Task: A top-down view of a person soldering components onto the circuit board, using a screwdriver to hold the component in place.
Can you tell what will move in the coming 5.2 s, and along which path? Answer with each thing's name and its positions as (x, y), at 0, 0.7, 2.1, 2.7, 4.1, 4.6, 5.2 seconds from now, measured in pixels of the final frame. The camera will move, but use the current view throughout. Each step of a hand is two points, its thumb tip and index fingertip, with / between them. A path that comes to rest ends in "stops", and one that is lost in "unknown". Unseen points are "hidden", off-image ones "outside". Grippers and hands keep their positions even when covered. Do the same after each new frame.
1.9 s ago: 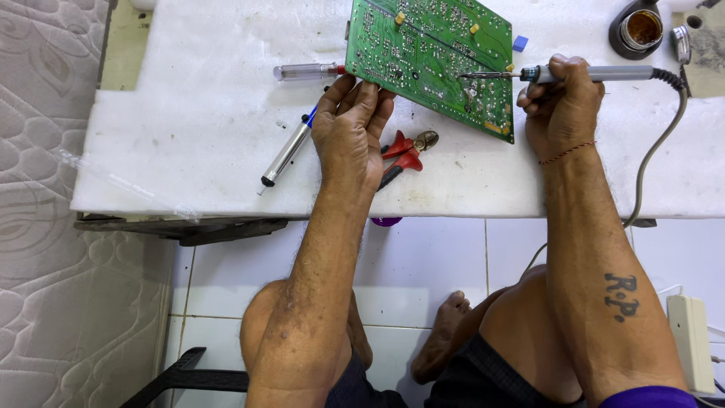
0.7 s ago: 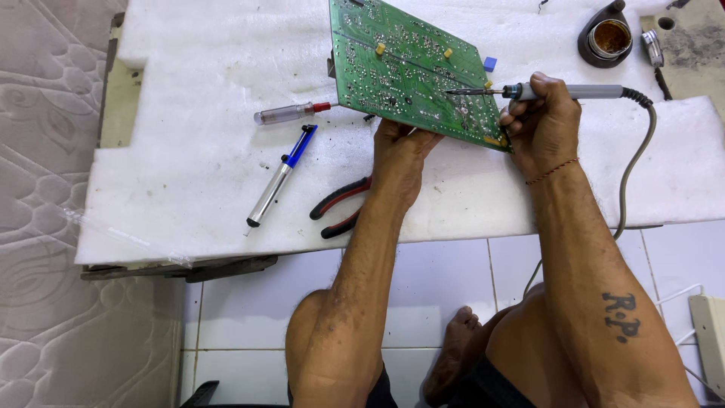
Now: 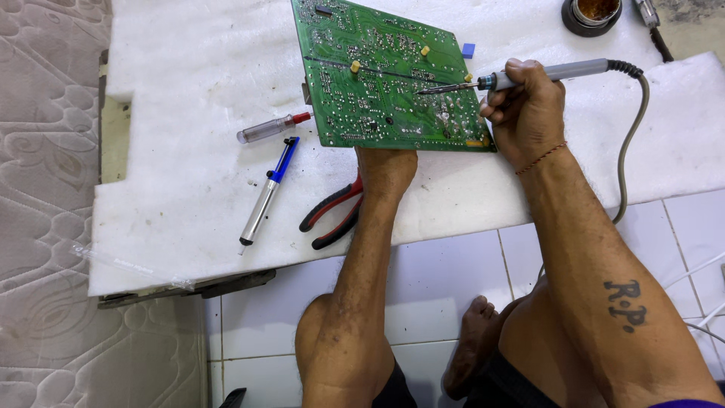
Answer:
green circuit board: (391, 82) (393, 90) (392, 84) (382, 86) (376, 85) stops
grey soldering iron: (527, 76) (539, 87) (546, 89) (546, 90) (518, 97) (517, 101) (516, 110)
left hand: (425, 127)/(414, 100) (427, 131)/(415, 107) (410, 128)/(398, 105) (405, 124)/(392, 103) (401, 118)/(395, 100) stops
right hand: (510, 68)/(514, 81) (518, 78)/(531, 90) (526, 80)/(539, 94) (532, 81)/(536, 86) (495, 82)/(502, 93) (498, 87)/(504, 96) (491, 100)/(490, 102)

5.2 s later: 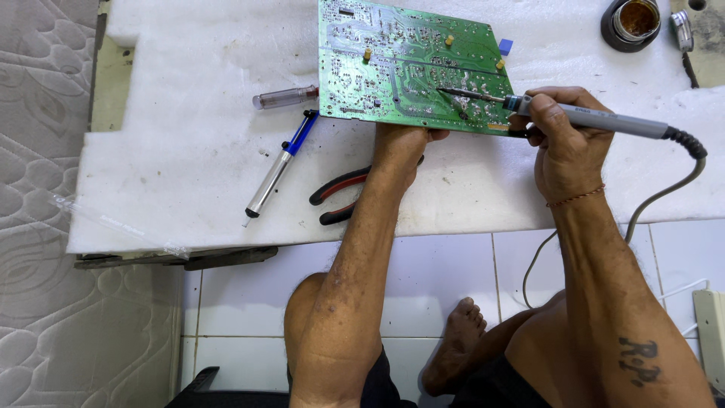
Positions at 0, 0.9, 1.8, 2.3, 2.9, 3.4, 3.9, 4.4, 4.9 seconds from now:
grey soldering iron: (560, 112) (561, 133) (551, 134) (564, 128) (639, 123) (525, 100) (550, 71) (558, 49) (558, 65)
left hand: (430, 104)/(434, 90) (431, 103)/(436, 90) (433, 105)/(439, 92) (434, 105)/(441, 92) (436, 95)/(439, 85) (437, 95)/(441, 92) (433, 88)/(441, 89) (429, 83)/(431, 80) (424, 93)/(434, 84)
right hand: (536, 99)/(533, 100) (535, 115)/(536, 114) (525, 118)/(526, 117) (540, 110)/(540, 109) (584, 111)/(606, 61) (465, 109)/(503, 58) (486, 73)/(538, 24) (484, 51)/outside (485, 74)/(547, 18)

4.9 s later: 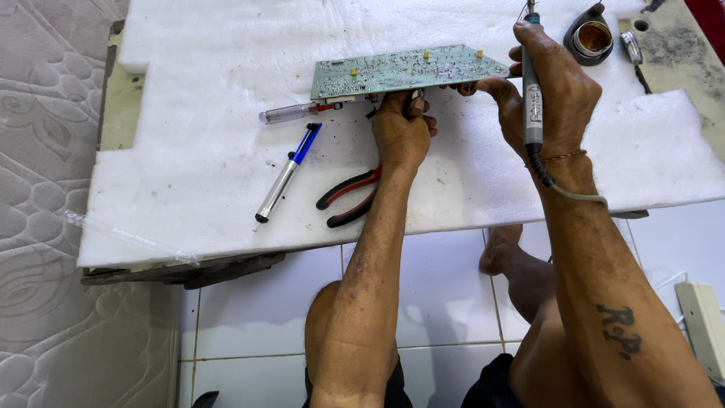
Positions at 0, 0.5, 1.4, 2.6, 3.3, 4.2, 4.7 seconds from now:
green circuit board: (406, 73) (406, 78) (411, 78) (417, 69) (415, 71) (422, 75) (422, 76)
grey soldering iron: (531, 68) (536, 78) (539, 79) (547, 66) stops
clear-handled screwdriver with red collar: (300, 110) (300, 110) (300, 110) (294, 107) (384, 130) (408, 115) (408, 117)
left hand: (416, 103)/(424, 94) (420, 93)/(425, 93) (432, 102)/(434, 105) (294, 118)/(284, 116) (383, 140)/(376, 140) (411, 123)/(394, 130) (413, 131)/(399, 104)
right hand: (471, 79)/(519, 30) (467, 92)/(526, 39) (472, 91)/(527, 43) (480, 72)/(541, 27) stops

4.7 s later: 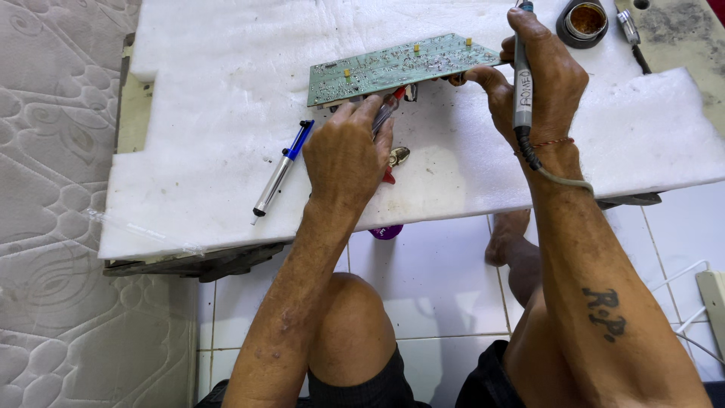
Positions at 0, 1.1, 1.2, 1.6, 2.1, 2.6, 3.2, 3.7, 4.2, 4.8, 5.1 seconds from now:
grey soldering iron: (523, 53) (527, 51) (527, 51) (525, 53) (524, 52) (517, 57) (511, 54) (509, 57) (507, 67) (508, 70) (509, 74)
clear-handled screwdriver with red collar: (387, 108) (385, 104) (386, 103) (385, 92) (390, 83) (397, 96) (402, 90) (387, 93) (399, 114) (395, 125) (398, 129)
left hand: (394, 121)/(380, 97) (386, 113)/(376, 115) (386, 114)/(375, 119) (380, 106)/(370, 112) (394, 96)/(372, 86) (403, 110)/(385, 93) (406, 107)/(385, 84) (383, 86)/(377, 114) (404, 119)/(393, 132) (382, 64)/(402, 91) (398, 70)/(417, 101)
right hand: (459, 67)/(512, 15) (457, 65)/(513, 12) (462, 66)/(517, 11) (458, 61)/(512, 13) (456, 55)/(511, 8) (458, 57)/(508, 11) (457, 50)/(504, 6) (452, 63)/(501, 13) (450, 71)/(497, 25) (456, 74)/(497, 27) (453, 83)/(498, 32)

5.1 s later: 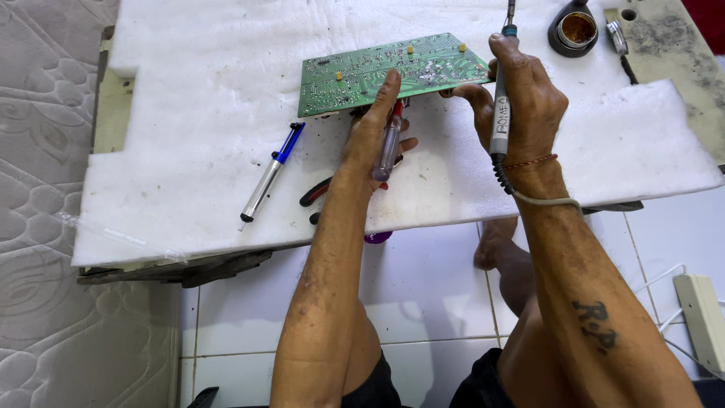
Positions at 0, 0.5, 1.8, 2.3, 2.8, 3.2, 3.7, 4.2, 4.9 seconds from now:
green circuit board: (391, 73) (388, 73) (365, 81) (360, 82) (360, 82) (361, 82) (362, 84) (358, 77) (356, 75)
grey soldering iron: (504, 82) (503, 82) (478, 91) (458, 95) (459, 88) (460, 88) (459, 94) (456, 93) (448, 95)
clear-handled screwdriver with red collar: (392, 136) (390, 145) (387, 160) (388, 158) (390, 158) (382, 143) (387, 148) (384, 143) (382, 145)
left hand: (393, 75)/(411, 106) (420, 122)/(408, 87) (402, 151)/(379, 140) (401, 144)/(384, 130) (398, 128)/(377, 142) (390, 144)/(378, 157) (410, 157)/(368, 136) (400, 154)/(351, 112) (394, 156)/(346, 117)
right hand: (447, 88)/(494, 38) (445, 89)/(492, 39) (429, 109)/(454, 53) (412, 109)/(437, 60) (413, 101)/(442, 50) (413, 103)/(444, 50) (416, 105)/(441, 57) (412, 102)/(441, 57) (406, 109)/(430, 66)

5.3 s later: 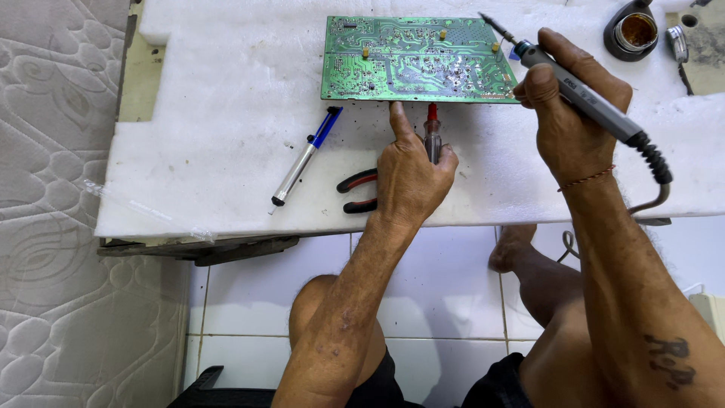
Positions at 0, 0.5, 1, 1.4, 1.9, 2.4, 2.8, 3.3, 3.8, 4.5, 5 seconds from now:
grey soldering iron: (560, 79) (547, 96) (543, 96) (545, 94) (548, 92) (547, 91) (548, 92) (544, 91) (549, 90) (535, 99) (540, 93)
right hand: (536, 67)/(543, 32) (516, 82)/(518, 81) (509, 81)/(512, 83) (512, 81)/(518, 84) (517, 77)/(525, 85) (517, 78)/(525, 84) (521, 76)/(529, 86) (515, 74)/(523, 84) (520, 76)/(528, 84) (501, 85)/(510, 87) (519, 72)/(533, 96)

